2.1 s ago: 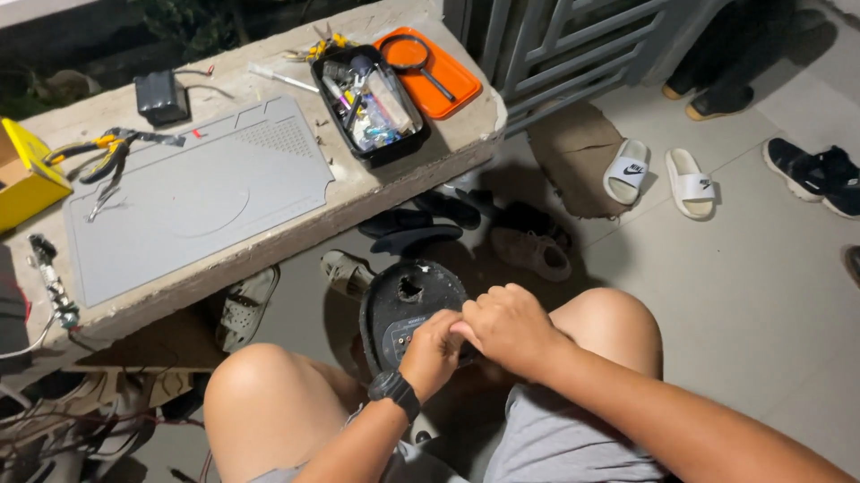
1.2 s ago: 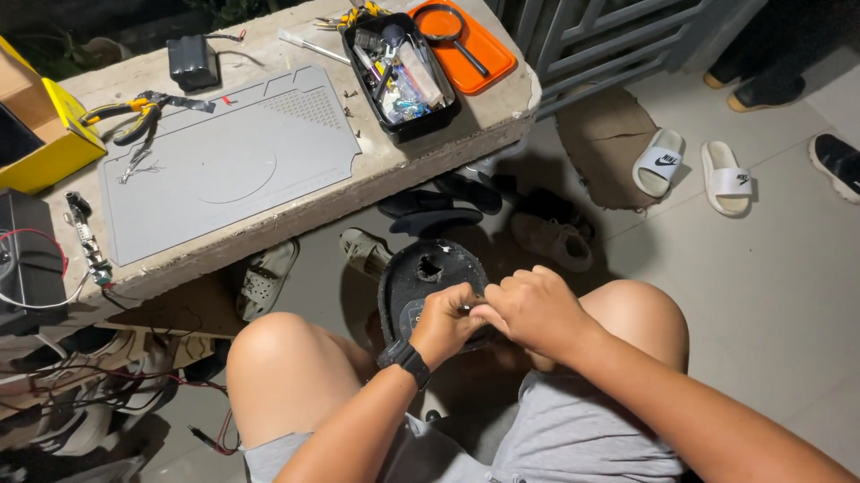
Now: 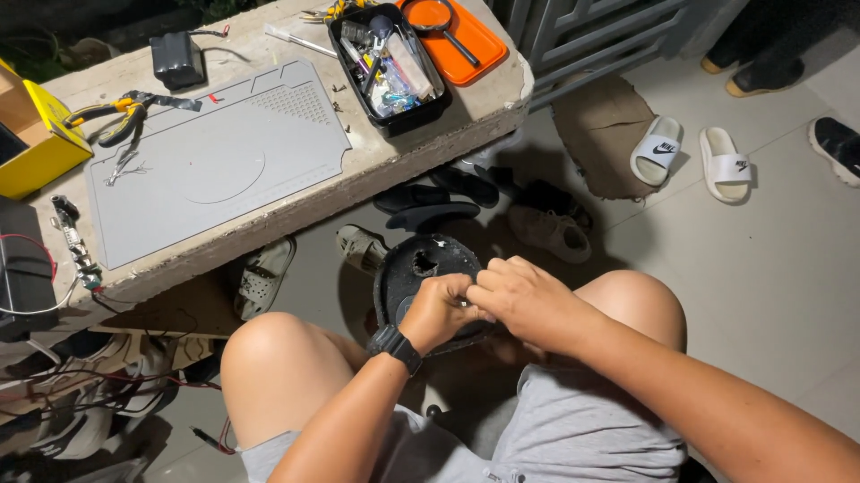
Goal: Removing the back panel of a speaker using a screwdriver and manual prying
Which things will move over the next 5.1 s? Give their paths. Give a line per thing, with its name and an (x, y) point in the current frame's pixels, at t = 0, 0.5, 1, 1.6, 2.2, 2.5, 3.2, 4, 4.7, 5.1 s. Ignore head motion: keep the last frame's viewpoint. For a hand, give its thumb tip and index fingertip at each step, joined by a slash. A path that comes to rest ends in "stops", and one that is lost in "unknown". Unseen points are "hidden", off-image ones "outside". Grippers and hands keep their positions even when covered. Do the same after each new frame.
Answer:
left hand: (492, 312)/(475, 306) (491, 312)/(476, 315) (491, 309)/(471, 303) (491, 307)/(470, 304) (489, 300)/(472, 299) (487, 299)/(469, 299) (490, 304)/(469, 302) (487, 309)/(482, 298) (464, 315)/(458, 312) (466, 308)/(463, 305)
right hand: (477, 310)/(493, 307) (468, 303)/(486, 303) (467, 302)/(488, 299) (469, 299)/(491, 295) (470, 304)/(497, 293) (468, 297)/(494, 298) (469, 298)/(491, 300) (465, 301)/(483, 295) (479, 298)/(474, 306) (491, 294)/(473, 289)

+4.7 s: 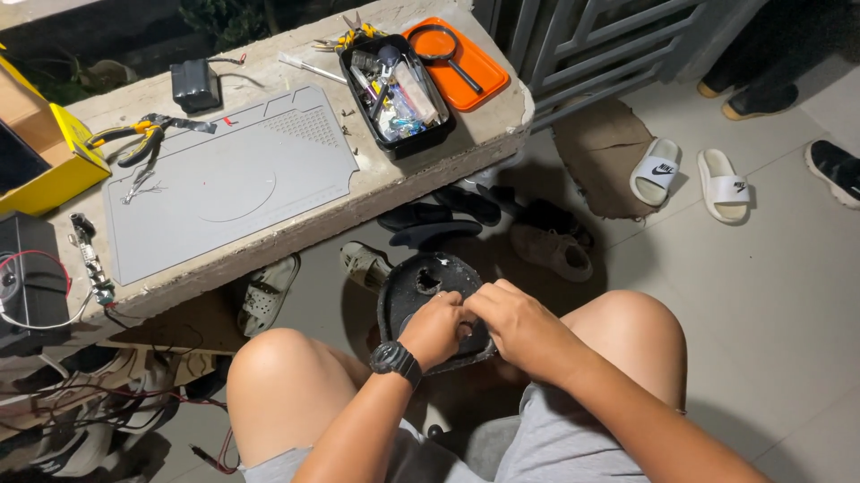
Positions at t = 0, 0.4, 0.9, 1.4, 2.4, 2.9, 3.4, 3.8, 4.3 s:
black-handled screwdriver: hidden (476, 313) (450, 298) (457, 270) (478, 305) (478, 314) (480, 312) (483, 308) (469, 315)
left hand: (466, 333)/(461, 330) (469, 326)/(466, 323) (346, 210)/(355, 201) (331, 142)/(326, 126) (414, 332)/(412, 319) (405, 320)/(406, 315) (405, 322)/(408, 317) (411, 322)/(412, 317) (414, 321)/(412, 314)
right hand: (482, 317)/(477, 324) (494, 313)/(477, 307) (468, 299)/(459, 285) (481, 276)/(476, 270) (482, 300)/(473, 287) (487, 286)/(475, 275) (485, 286)/(473, 274) (485, 285)/(476, 274) (464, 301)/(461, 288)

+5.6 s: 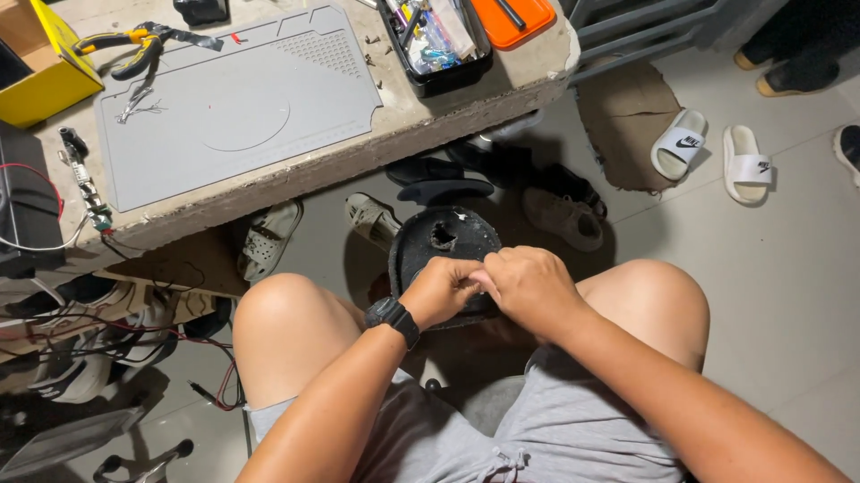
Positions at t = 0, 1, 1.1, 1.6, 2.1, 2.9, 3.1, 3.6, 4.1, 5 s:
black-handled screwdriver: hidden hidden hidden hidden hidden hidden (477, 272) (501, 273) (476, 279) (464, 267)
left hand: (492, 282)/(492, 283) (502, 292)/(493, 283) (505, 290)/(495, 283) (504, 287)/(493, 283) (494, 288)/(475, 271) (493, 290)/(479, 275) (474, 280)/(475, 260) (443, 265)/(448, 261) (456, 276)/(458, 276) (448, 269)/(448, 265)
right hand: (476, 273)/(501, 279) (487, 283)/(499, 281) (487, 278)/(503, 276) (479, 279)/(500, 277) (475, 274)/(498, 269) (483, 284)/(487, 279) (499, 273)/(494, 279) (533, 270)/(521, 274) (492, 279)/(499, 287) (480, 279)/(495, 280)

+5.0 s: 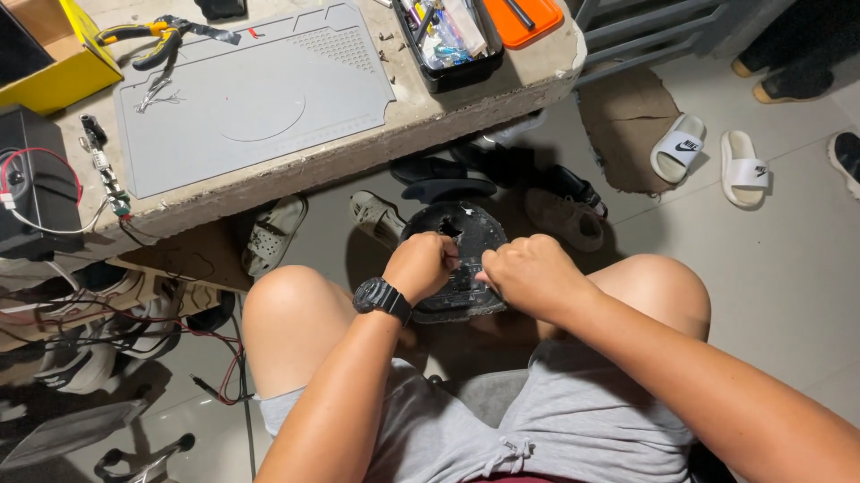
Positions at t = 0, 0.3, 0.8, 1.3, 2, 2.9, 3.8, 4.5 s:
black-handled screwdriver: (470, 260) (475, 261) (475, 256) (467, 259) (394, 41) (411, 32) (395, 11) (395, 11)
left hand: (453, 263)/(453, 259) (455, 263)/(456, 261) (456, 263)/(455, 260) (454, 263)/(454, 258) (366, 165)/(353, 139) (403, 71)/(392, 70) (379, 70)/(384, 67) (379, 69)/(386, 72)
right hand: (487, 271)/(501, 273) (490, 267)/(503, 271) (489, 266)/(502, 270) (492, 273)/(494, 279) (424, 80)/(419, 74) (425, 85)/(432, 105) (473, 24)/(467, 14) outside

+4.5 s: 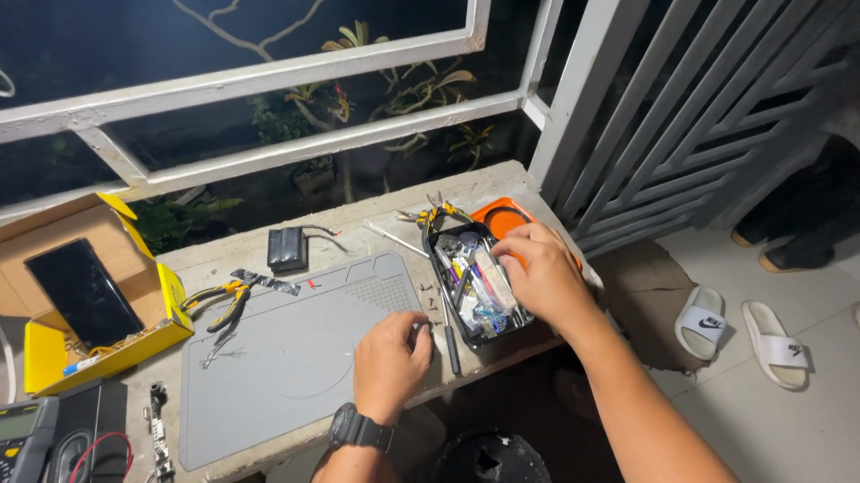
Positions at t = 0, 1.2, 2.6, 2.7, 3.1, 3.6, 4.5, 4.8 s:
bunch of small plastic bags and tools: (485, 302) (485, 302) (474, 285) (472, 286) (453, 294) (469, 287) (454, 277) (457, 275)
left hand: (423, 329)/(428, 325) (423, 328)/(426, 322) (490, 319)/(475, 268) (478, 319)/(469, 269) (454, 310)/(462, 274) (472, 325)/(464, 267) (461, 294)/(456, 255) (460, 294)/(457, 255)
right hand: (506, 258)/(492, 257) (524, 294)/(499, 289) (515, 302)/(492, 290) (512, 307)/(494, 290) (513, 312)/(491, 306) (517, 323)/(475, 315) (498, 319)/(486, 319) (497, 313)/(481, 303)

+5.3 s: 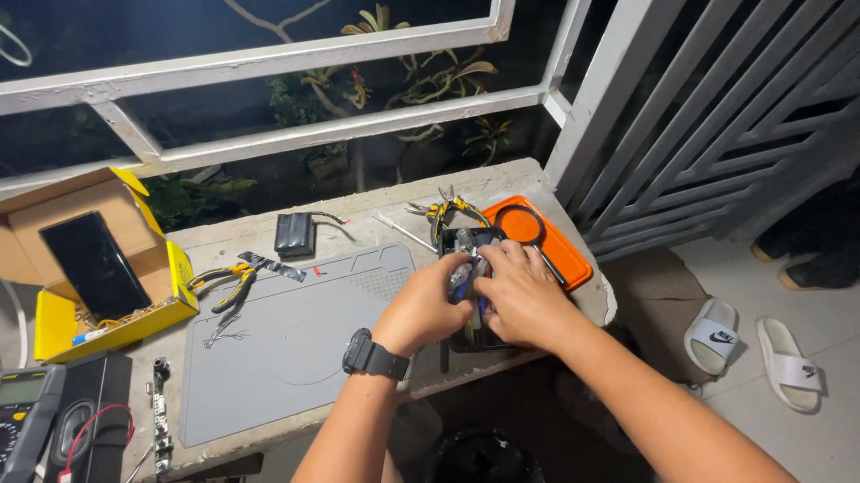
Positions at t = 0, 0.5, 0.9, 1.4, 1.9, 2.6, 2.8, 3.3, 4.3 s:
blue pry tool: hidden hidden (517, 288) (527, 403) outside outside stops
bunch of small plastic bags and tools: (464, 278) (465, 275) (478, 294) (473, 301) stops
left hand: (471, 304)/(467, 256) (468, 300)/(463, 257) (485, 326)/(478, 266) (454, 397)/(452, 363) outside outside stops
right hand: (494, 316)/(483, 293) (493, 290)/(494, 287) (543, 271)/(536, 270) (583, 422)/(570, 413) outside outside outside outside outside

